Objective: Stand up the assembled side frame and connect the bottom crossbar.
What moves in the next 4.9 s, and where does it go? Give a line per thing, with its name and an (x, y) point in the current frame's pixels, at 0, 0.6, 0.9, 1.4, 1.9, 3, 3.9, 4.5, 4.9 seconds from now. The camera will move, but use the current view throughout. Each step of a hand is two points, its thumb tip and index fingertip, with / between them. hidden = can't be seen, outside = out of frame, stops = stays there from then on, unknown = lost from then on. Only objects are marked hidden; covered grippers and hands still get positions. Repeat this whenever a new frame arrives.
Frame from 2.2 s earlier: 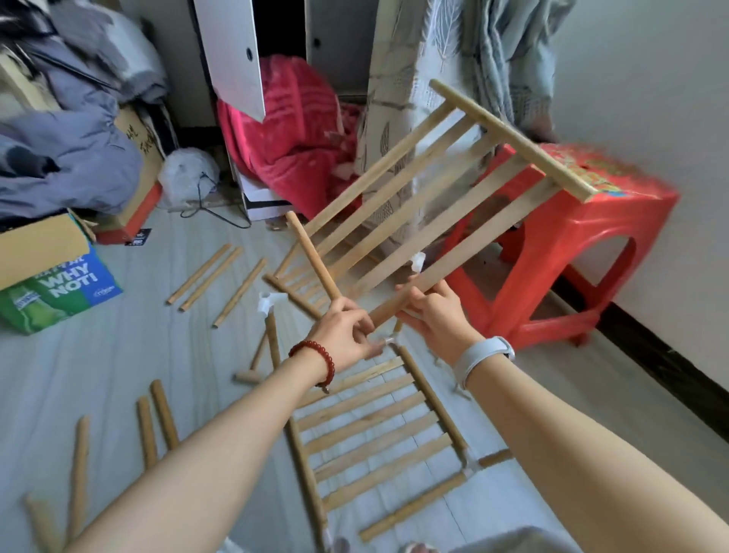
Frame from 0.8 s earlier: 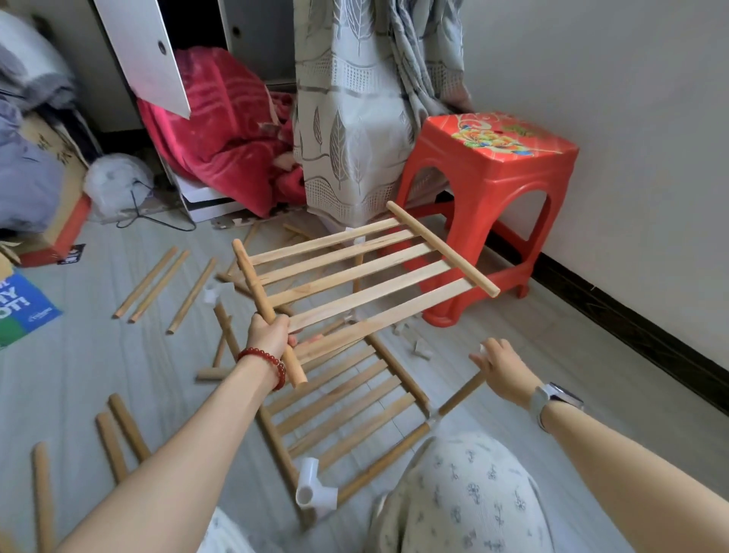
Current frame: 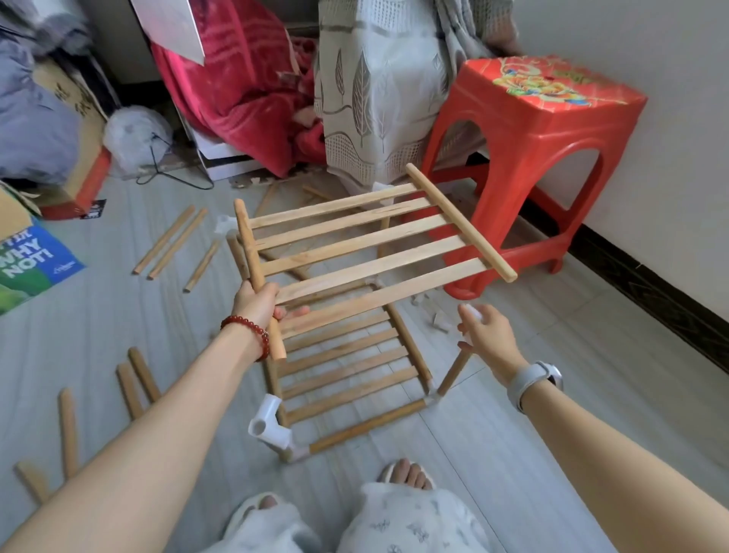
slatted wooden shelf panel: (359, 245) (369, 278) (337, 266) (339, 262) (341, 264) (349, 283) (358, 280) (363, 279) (349, 275)
left hand: (277, 285)/(275, 281) (272, 309)/(277, 311) (238, 296)/(248, 300) (241, 303)/(250, 304) (247, 295)/(256, 297) (263, 316)/(263, 312) (274, 304)/(277, 306) (290, 402)/(285, 403) (249, 361)/(243, 350)
right hand: (461, 302)/(461, 310) (507, 315)/(501, 299) (472, 271)/(461, 293) (498, 294)/(476, 295) (501, 292)/(472, 313) (495, 297)/(473, 309) (330, 366)/(322, 339) (318, 345)/(320, 350) (286, 332)/(290, 332)

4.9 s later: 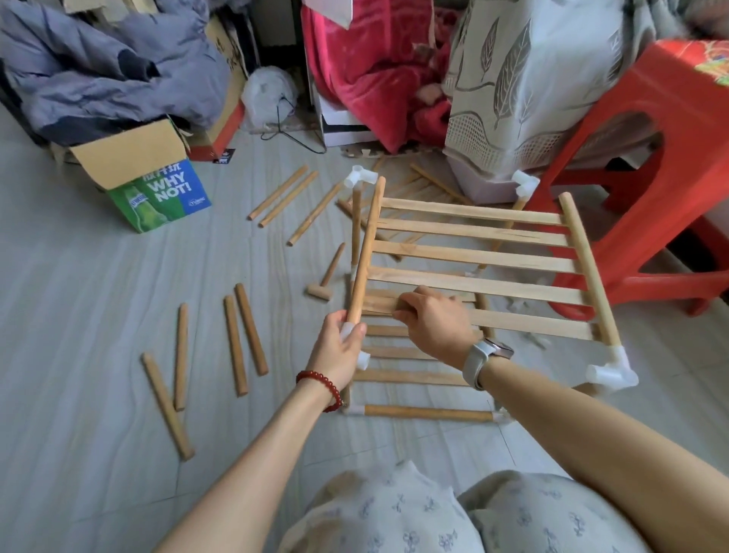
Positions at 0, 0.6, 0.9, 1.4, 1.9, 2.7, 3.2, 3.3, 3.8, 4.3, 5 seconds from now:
slatted wooden shelf panel: (476, 258) (468, 265) (460, 267) (461, 262) (465, 266) (496, 298) (516, 292) (512, 291) (486, 291) (509, 298) (511, 298)
wooden rack base with posts and white connectors: (412, 359) (412, 359) (412, 359) (416, 354) (417, 355) (447, 363) (453, 392) (447, 392) (437, 385) (439, 376) (437, 378)
left hand: (360, 319)/(353, 308) (337, 301)/(341, 317) (350, 304)/(349, 301) (354, 292)/(357, 307) (350, 292)/(359, 304) (428, 370)/(413, 392) (336, 225)/(330, 220) (360, 212)/(353, 202) (341, 247)/(344, 253) (367, 284)/(361, 307) (381, 289)/(374, 315)
right hand: (397, 300)/(399, 303) (395, 307)/(390, 317) (396, 309)/(386, 312) (582, 304)/(572, 311) (593, 306)/(576, 334) (489, 305)/(481, 294) (366, 279)/(377, 268) (369, 282)/(373, 274) (371, 324)/(369, 317) (378, 345)/(390, 346) (380, 352)/(392, 349)

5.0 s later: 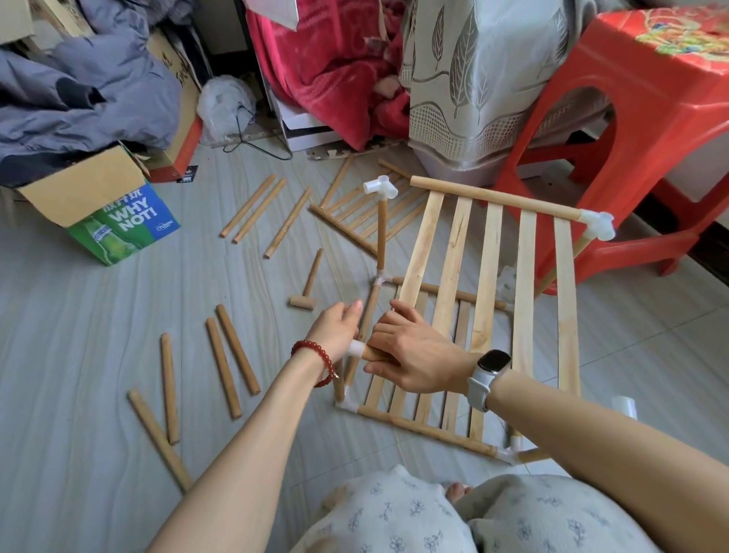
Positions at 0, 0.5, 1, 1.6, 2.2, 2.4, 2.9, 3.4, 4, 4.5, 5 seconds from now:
slatted wooden shelf panel: (486, 291) (489, 284) (485, 290) (486, 306) (484, 282) (486, 289) (487, 293) (484, 297) (481, 311) (484, 308) (485, 299)
left hand: (358, 297)/(355, 324) (350, 293)/(354, 317) (353, 302)/(360, 325) (367, 198)/(359, 187) (384, 170)/(380, 195) (375, 170)/(379, 196) (387, 203)/(384, 199) (376, 195)/(383, 200) (382, 197)/(365, 205) (375, 320)/(384, 339) (375, 319)/(377, 341)
right hand: (365, 362)/(377, 356) (399, 370)/(404, 337) (396, 373)/(414, 360) (443, 203)/(438, 192) (420, 194)/(427, 206) (421, 197)/(425, 210) (419, 199)/(423, 211) (411, 201)/(418, 207) (436, 206)/(427, 193) (650, 338)/(622, 339) (614, 350)/(593, 368)

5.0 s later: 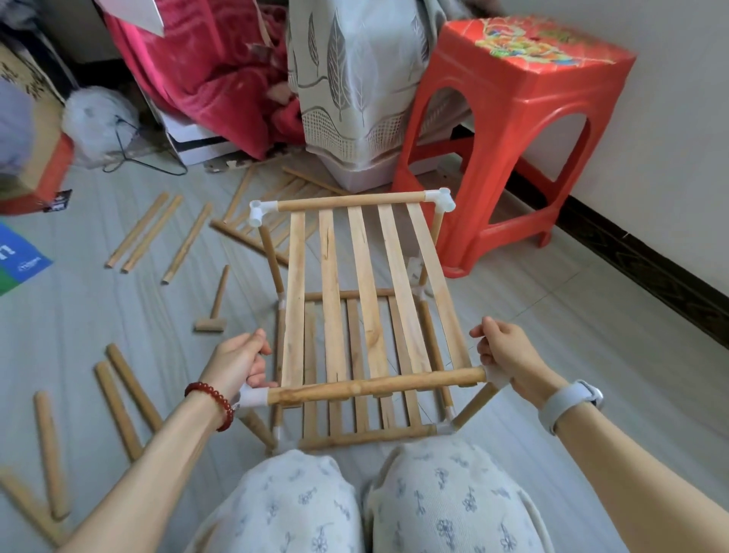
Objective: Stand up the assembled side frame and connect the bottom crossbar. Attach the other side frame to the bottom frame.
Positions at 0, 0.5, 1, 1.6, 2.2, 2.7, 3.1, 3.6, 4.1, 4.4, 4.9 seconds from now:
slatted wooden shelf panel: (366, 291) (370, 267) (344, 219) stops
wooden rack base with posts and white connectors: (355, 367) (361, 348) (369, 321) stops
wooden dowel rod: (238, 194) (238, 194) (238, 194) (238, 194) (238, 194) (236, 191) (197, 220) (173, 226) (180, 244) (186, 275) (209, 327)
wooden dowel rod: (137, 229) (137, 229) (137, 229) (137, 229) (137, 229) (137, 229) (137, 229) (133, 227) (158, 257) (165, 292) (186, 356)
wooden dowel rod: (153, 233) (153, 233) (153, 233) (153, 233) (153, 233) (153, 233) (153, 233) (149, 231) (167, 256) (175, 291) (198, 352)
wooden dowel rod: (188, 243) (188, 243) (188, 243) (188, 243) (188, 243) (188, 243) (188, 243) (157, 244) (176, 264) (186, 299) (213, 358)
small wooden mallet: (216, 306) (216, 306) (216, 306) (216, 306) (216, 306) (216, 306) (216, 306) (216, 306) (216, 306) (220, 301) (240, 346)
left hand: (263, 328)/(266, 351) (283, 305)/(287, 316) (101, 305)/(115, 306) (116, 319)/(106, 311) (146, 284)/(121, 282) (153, 293)/(131, 297) (153, 287)/(132, 290) (150, 292)/(133, 293) (138, 293)/(123, 290) (136, 293)/(122, 282) (163, 344)/(162, 335)
right hand: (484, 318)/(469, 337) (457, 276)/(457, 278) (205, 261)/(199, 265) (163, 280)/(158, 275) (195, 232)/(197, 222) (219, 215)/(229, 214) (179, 242)/(190, 236) (117, 246)/(125, 230) (156, 273)/(153, 252) (163, 309)/(159, 285) (187, 353)/(182, 351)

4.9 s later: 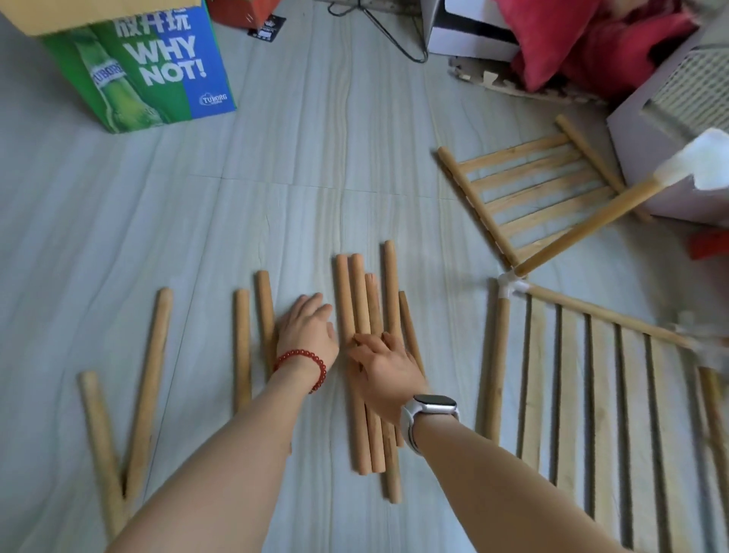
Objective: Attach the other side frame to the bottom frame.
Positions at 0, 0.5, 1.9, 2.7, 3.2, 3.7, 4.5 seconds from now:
wooden rack base with posts and white connectors: (604, 405) (604, 405) (604, 405) (547, 434) (555, 474) (595, 523) (563, 437)
wooden dowel rod: (393, 331) (377, 370) outside outside outside outside outside
wooden dowel rod: (352, 363) (351, 388) stops
wooden dowel rod: (367, 363) (362, 391) stops
wooden dowel rod: (384, 388) (373, 439) stops
left hand: (326, 317)/(326, 297) (342, 380)/(341, 396) outside outside outside outside outside
right hand: (357, 361)/(346, 343) (393, 387)/(390, 389) unknown

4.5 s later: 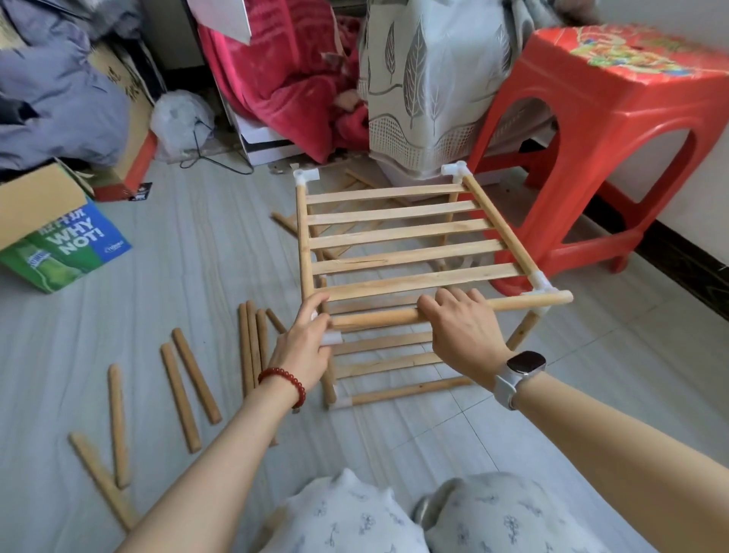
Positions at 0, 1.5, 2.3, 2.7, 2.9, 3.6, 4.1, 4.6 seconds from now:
wooden dowel rod: (444, 310) (429, 332) (438, 329) (435, 332) (435, 331) (433, 330) (429, 333) (419, 329)
left hand: (329, 339)/(329, 340) (342, 307)/(337, 274) (474, 272)/(526, 248) (476, 274)/(526, 252) (474, 276)/(526, 254) (476, 276)/(529, 248) (475, 277)/(525, 240) (474, 266)/(517, 241)
right hand: (450, 331)/(434, 321) (457, 296)/(447, 283) (521, 290)/(528, 295) (522, 294)/(533, 297) (520, 294)/(532, 299) (518, 283)/(531, 299) (510, 289)/(514, 300) (515, 290)/(517, 301)

